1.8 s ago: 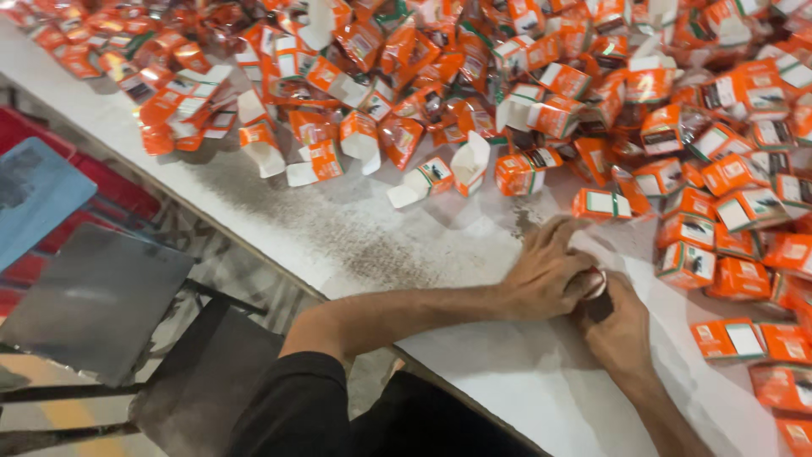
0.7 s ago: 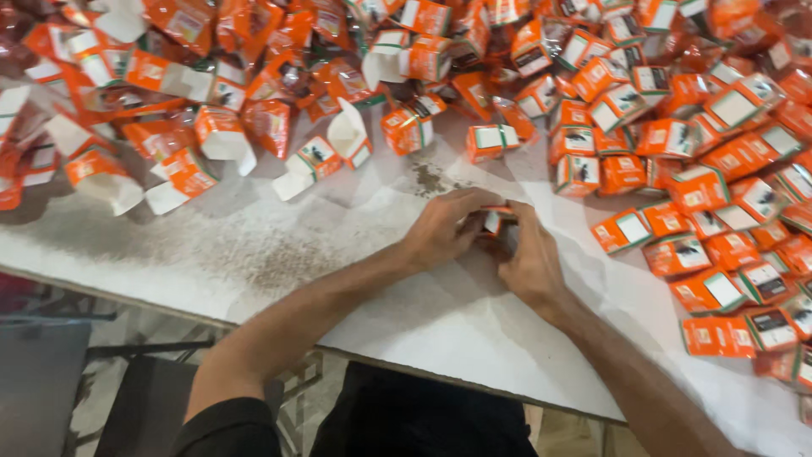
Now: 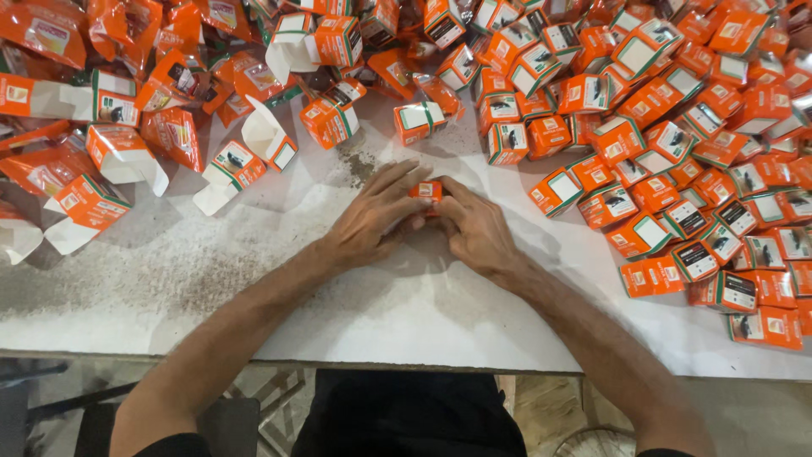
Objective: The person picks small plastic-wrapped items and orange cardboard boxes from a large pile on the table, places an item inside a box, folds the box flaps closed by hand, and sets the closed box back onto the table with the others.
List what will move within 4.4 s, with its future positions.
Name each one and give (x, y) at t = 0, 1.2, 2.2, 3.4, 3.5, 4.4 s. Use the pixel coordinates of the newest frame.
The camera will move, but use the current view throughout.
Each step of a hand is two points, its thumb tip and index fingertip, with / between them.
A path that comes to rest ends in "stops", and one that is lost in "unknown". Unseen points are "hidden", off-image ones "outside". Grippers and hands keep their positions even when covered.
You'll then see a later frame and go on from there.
orange cardboard box: (428, 196) (553, 98) stops
orange cardboard box: (419, 121) (442, 195) (434, 197) (435, 196) (435, 196) (497, 113)
orange cardboard box: (269, 135) (269, 135) (269, 135) (269, 135) (269, 135) (382, 134)
orange plastic-wrapped item: (438, 93) (403, 134) (435, 186) hidden hidden hidden
left hand: (418, 219)/(428, 194) (396, 153)/(402, 124) (432, 192)/(423, 172) (423, 214)/(427, 197) (425, 211)/(430, 197) (380, 176)/(381, 141)
right hand: (446, 211)/(440, 195) (452, 214)/(460, 176) (440, 217)/(453, 172) (443, 218)/(456, 191) (443, 218)/(453, 191) (423, 231)/(444, 163)

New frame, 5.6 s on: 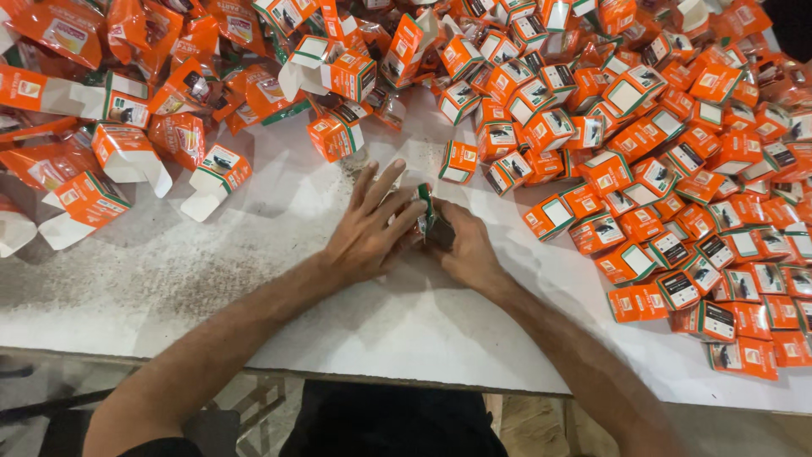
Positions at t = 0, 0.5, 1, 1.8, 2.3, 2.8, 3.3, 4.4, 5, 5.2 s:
orange cardboard box: (425, 218) (411, 217) (410, 219) (421, 214) (592, 97) stops
orange cardboard box: (336, 133) (336, 133) (336, 133) (336, 133) (337, 125) (429, 199) (427, 212) (420, 213) stops
orange plastic-wrapped item: (421, 207) (408, 212) (411, 221) hidden hidden hidden hidden hidden hidden hidden
orange plastic-wrapped item: (387, 110) (387, 110) (387, 110) (387, 110) (387, 110) (386, 89) (386, 141) (417, 208) hidden hidden
left hand: (413, 233)/(420, 204) (419, 212)/(402, 190) (402, 204)/(407, 205) (412, 237)/(422, 221) (356, 145)/(344, 104) (410, 106)/(396, 75) (384, 149)/(381, 111) (416, 207)/(404, 180) (413, 200)/(406, 199) (409, 205)/(415, 190)
right hand: (424, 244)/(429, 200) (426, 244)/(437, 195) (431, 243)/(422, 208) (428, 243)/(427, 220) (446, 211)/(471, 169) (420, 225)/(438, 186) (415, 237)/(426, 199) (427, 243)/(441, 192) (436, 242)/(427, 211) (427, 242)/(430, 210)

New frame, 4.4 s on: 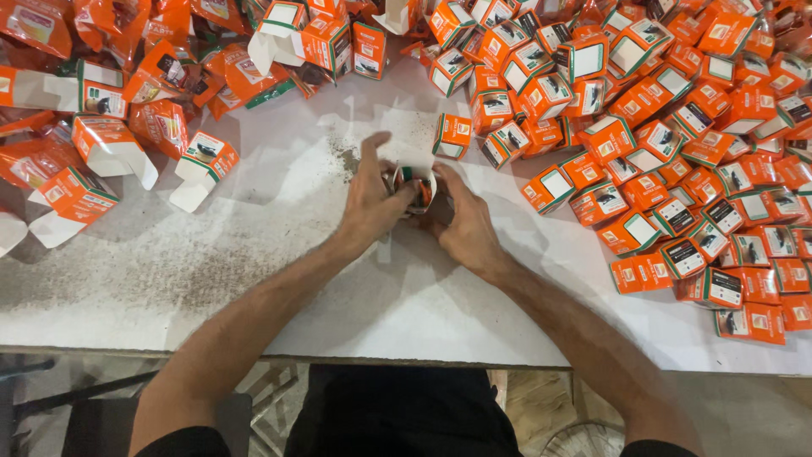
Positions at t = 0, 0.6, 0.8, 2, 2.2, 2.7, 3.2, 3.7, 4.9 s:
orange cardboard box: (415, 192) (410, 197) (411, 196) (461, 135) (566, 57) (561, 67) stops
orange cardboard box: (326, 44) (326, 44) (326, 44) (326, 44) (330, 44) (424, 170) (410, 195) (401, 197) (403, 207)
orange cardboard box: (278, 34) (278, 34) (278, 34) (278, 34) (278, 34) (278, 34) (293, 80) (303, 89) (330, 89)
orange plastic-wrapped item: hidden hidden hidden hidden hidden hidden hidden (333, 117) (400, 196)
left hand: (411, 186)/(397, 158) (407, 178)/(400, 178) (403, 184)/(409, 168) (372, 124)/(369, 92) (330, 51)/(330, 3) (341, 109)/(349, 65) (321, 124)/(319, 88) (322, 136)/(332, 100) (395, 222)/(406, 193)
right hand: (423, 223)/(435, 169) (433, 221)/(421, 190) (424, 222)/(424, 188) (452, 170)/(455, 148) (457, 164)/(501, 120) (426, 200)/(434, 154) (413, 215)/(422, 173) (409, 223)/(416, 181) (421, 236)/(415, 199)

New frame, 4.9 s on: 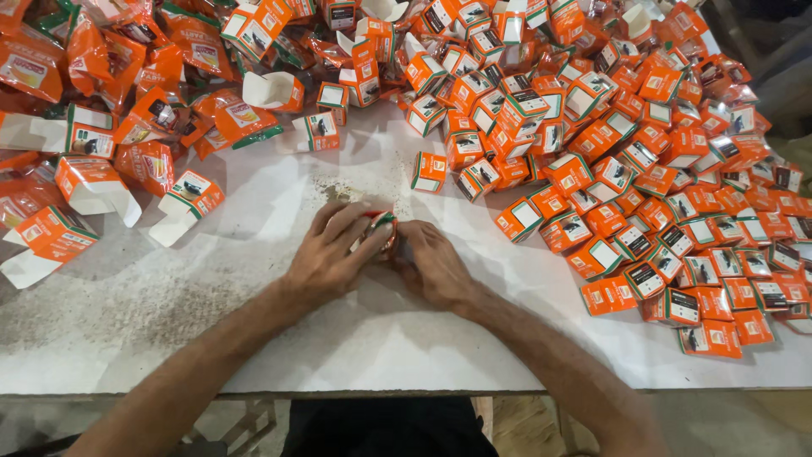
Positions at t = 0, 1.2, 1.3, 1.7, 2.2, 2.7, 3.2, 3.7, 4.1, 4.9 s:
orange cardboard box: (384, 239) (377, 230) (379, 230) (381, 232) (383, 231) (391, 212) (519, 121) stops
orange cardboard box: (315, 132) (315, 132) (315, 132) (315, 132) (315, 132) (315, 132) (394, 223) (389, 227) (384, 227) (385, 234)
orange plastic-wrapped item: (241, 119) (241, 119) (241, 119) (241, 119) (241, 119) (241, 119) (241, 119) (247, 114) (331, 176) (385, 235)
left hand: (377, 253)/(387, 226) (365, 229)/(378, 213) (357, 218)/(370, 210) (374, 242)/(385, 221) (378, 248)/(380, 235) (360, 244)/(372, 224) (372, 217)/(372, 209) (258, 99)/(243, 80) (331, 185)/(322, 156) (384, 227)/(374, 199)
right hand: (402, 266)/(396, 231) (396, 256)/(383, 220) (397, 257)/(384, 221) (399, 258)/(400, 222) (395, 258)/(402, 224) (410, 227)/(400, 199) (388, 249)/(409, 187) (381, 258)/(394, 208) (390, 258)/(388, 226) (394, 259)/(398, 215)

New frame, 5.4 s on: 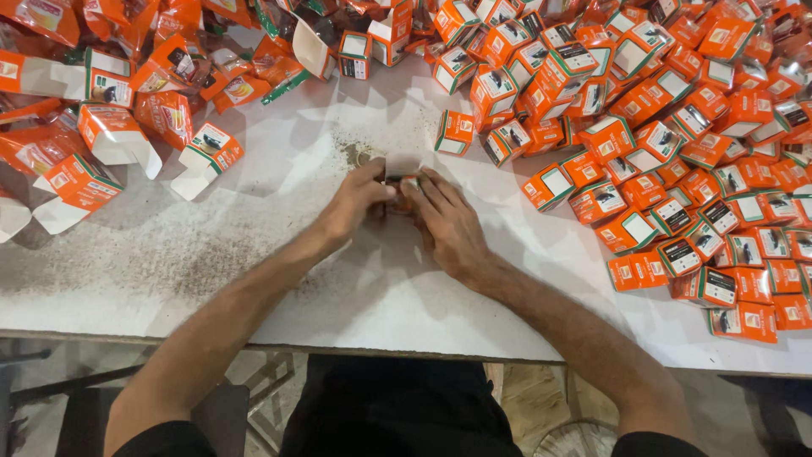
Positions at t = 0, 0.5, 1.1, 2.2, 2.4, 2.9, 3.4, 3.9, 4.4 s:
orange cardboard box: (401, 188) (401, 191) (414, 201) (415, 203) (416, 204) (406, 193) (402, 196) (421, 150) (440, 103)
orange cardboard box: (313, 49) (313, 49) (313, 49) (313, 49) (313, 49) (313, 49) (313, 49) (367, 61) (391, 176)
left hand: (391, 186)/(402, 175) (394, 189)/(406, 167) (400, 207)/(405, 196) (391, 221)/(407, 205) (385, 227)/(410, 206) (384, 223)/(396, 205) (376, 218)/(394, 196) (373, 107)/(372, 65) (315, 66)/(284, 34)
right hand: (418, 222)/(406, 180) (417, 219)/(411, 194) (416, 223)/(432, 192) (416, 224)/(419, 185) (416, 222)/(421, 185) (415, 226)/(405, 209) (412, 223)/(403, 207) (412, 197)/(443, 138) (402, 209)/(407, 170)

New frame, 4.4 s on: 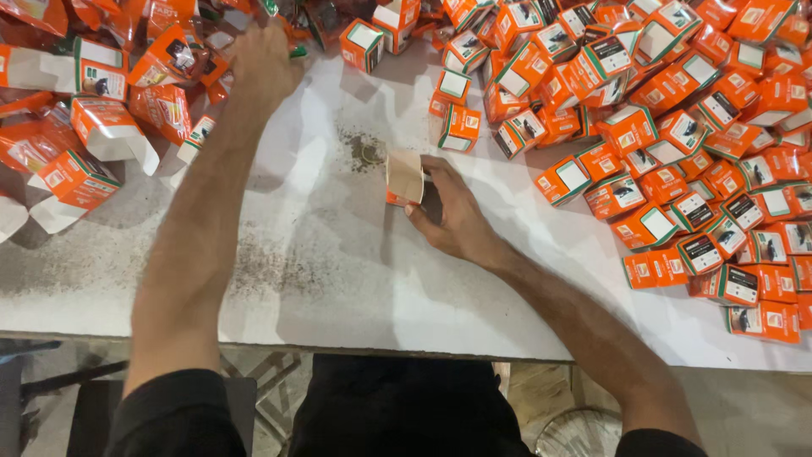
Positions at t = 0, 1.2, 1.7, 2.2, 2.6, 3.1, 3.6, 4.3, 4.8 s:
orange cardboard box: (403, 179) (403, 178) (399, 184) (404, 182) (405, 178) (529, 124) stops
orange cardboard box: (197, 140) (197, 140) (197, 140) (197, 140) (197, 140) (315, 167) (410, 169) (416, 195) (406, 175)
orange plastic-wrapped item: (287, 48) (405, 179) (398, 189) hidden hidden hidden hidden hidden hidden
orange plastic-wrapped item: hidden (323, 23) (323, 23) (323, 23) (323, 23) (323, 23) (323, 0) (418, 191) (409, 182)
left hand: (317, 53)/(284, 19) (405, 172)/(388, 148) (396, 170)/(396, 166) (403, 196)/(404, 179) (384, 216)/(402, 195) (318, 173)/(322, 155) (346, 18)/outside (402, 194)/(403, 176) (401, 183)/(398, 160)
right hand: (410, 205)/(415, 164) (417, 208)/(421, 162) (417, 208)/(413, 175) (420, 210)/(430, 173) (418, 210)/(414, 197) (388, 220)/(415, 144) (404, 203)/(424, 160) (406, 209)/(412, 174) (408, 208)/(416, 170)

